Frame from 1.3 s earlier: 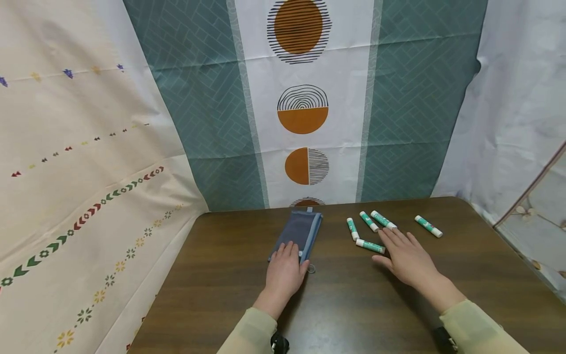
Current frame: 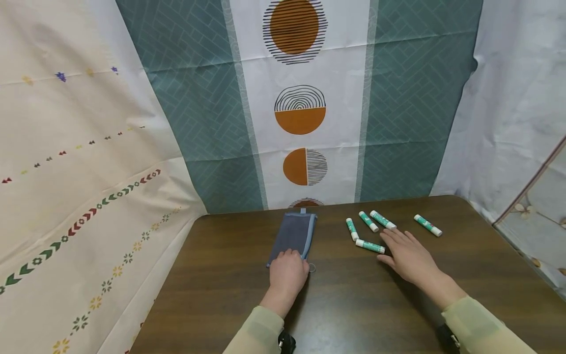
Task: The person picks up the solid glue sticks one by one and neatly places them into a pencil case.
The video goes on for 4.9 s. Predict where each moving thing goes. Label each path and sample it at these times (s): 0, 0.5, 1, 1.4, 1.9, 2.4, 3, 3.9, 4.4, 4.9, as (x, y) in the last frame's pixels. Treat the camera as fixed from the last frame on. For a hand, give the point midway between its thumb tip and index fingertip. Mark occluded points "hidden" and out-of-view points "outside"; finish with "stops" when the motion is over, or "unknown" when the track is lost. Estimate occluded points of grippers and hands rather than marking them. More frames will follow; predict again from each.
green and white glue stick: (371, 246) (371, 246) (371, 246) (371, 246) (371, 246) (371, 245) (370, 243) (359, 235) (351, 234) (337, 237)
right hand: (377, 248) (377, 249) (376, 249) (376, 249) (377, 250) (378, 249) (377, 246) (366, 238) (358, 238) (344, 241)

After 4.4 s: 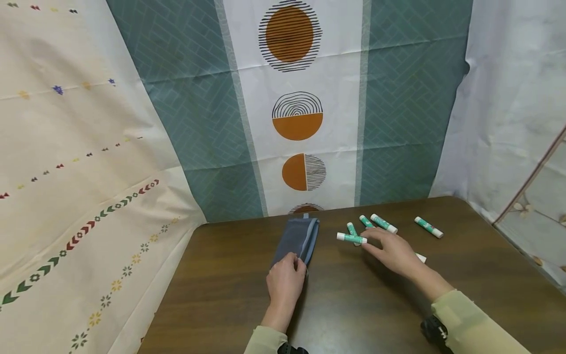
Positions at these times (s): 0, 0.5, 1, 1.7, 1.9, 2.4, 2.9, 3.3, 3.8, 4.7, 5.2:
green and white glue stick: (352, 238) (338, 242) (322, 246) (306, 250) (304, 250) (296, 249) (292, 251) stops
right hand: (359, 242) (345, 246) (328, 249) (313, 252) (309, 251) (302, 251) (299, 252) (299, 253) (304, 249) (341, 241) (362, 238)

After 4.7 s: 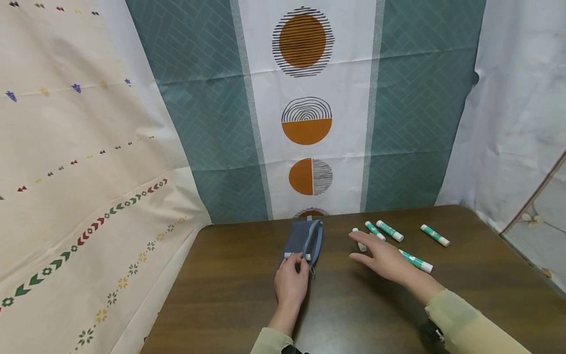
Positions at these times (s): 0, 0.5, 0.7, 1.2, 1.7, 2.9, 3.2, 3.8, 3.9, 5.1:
green and white glue stick: (415, 261) (415, 261) (415, 261) (415, 261) (415, 261) (415, 261) (414, 259) (414, 259) (415, 259) (406, 253)
right hand: (348, 246) (370, 243) (379, 244) (402, 249) (415, 257) (424, 269) (423, 269) (424, 268) (424, 266) (416, 259)

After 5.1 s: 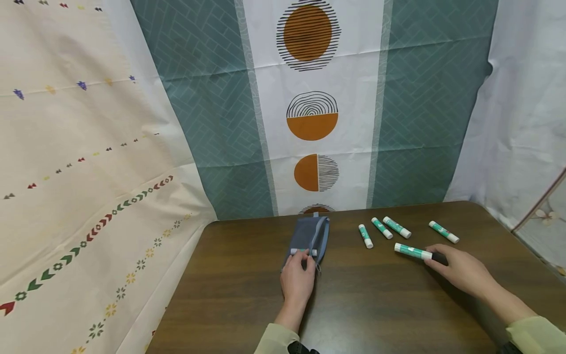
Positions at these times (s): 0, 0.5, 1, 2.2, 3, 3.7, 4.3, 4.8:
green and white glue stick: (413, 252) (403, 248) (388, 242) (349, 238) (326, 241) (314, 243) (308, 246) (304, 248)
right hand: (424, 257) (413, 252) (398, 247) (357, 241) (335, 243) (322, 246) (316, 247) (313, 249)

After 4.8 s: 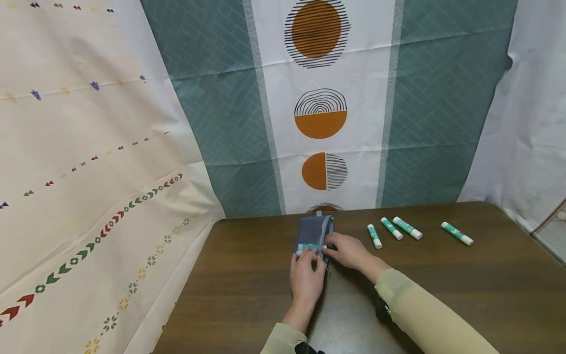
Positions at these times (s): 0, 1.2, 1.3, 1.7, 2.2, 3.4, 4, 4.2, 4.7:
right hand: (320, 249) (320, 249) (320, 249) (323, 245) (339, 241) (370, 238) (373, 244) stops

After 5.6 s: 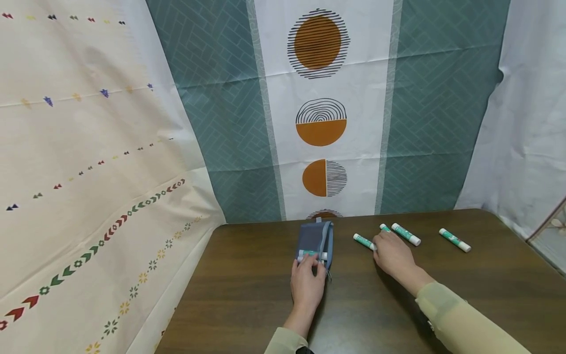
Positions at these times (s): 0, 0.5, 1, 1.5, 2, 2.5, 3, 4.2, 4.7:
green and white glue stick: (365, 242) (365, 242) (363, 242) (357, 241) (344, 242) (331, 243) (322, 247) (316, 249) (314, 250)
right hand: (374, 249) (374, 248) (371, 246) (364, 246) (351, 246) (339, 247) (330, 248) (324, 255) (322, 255)

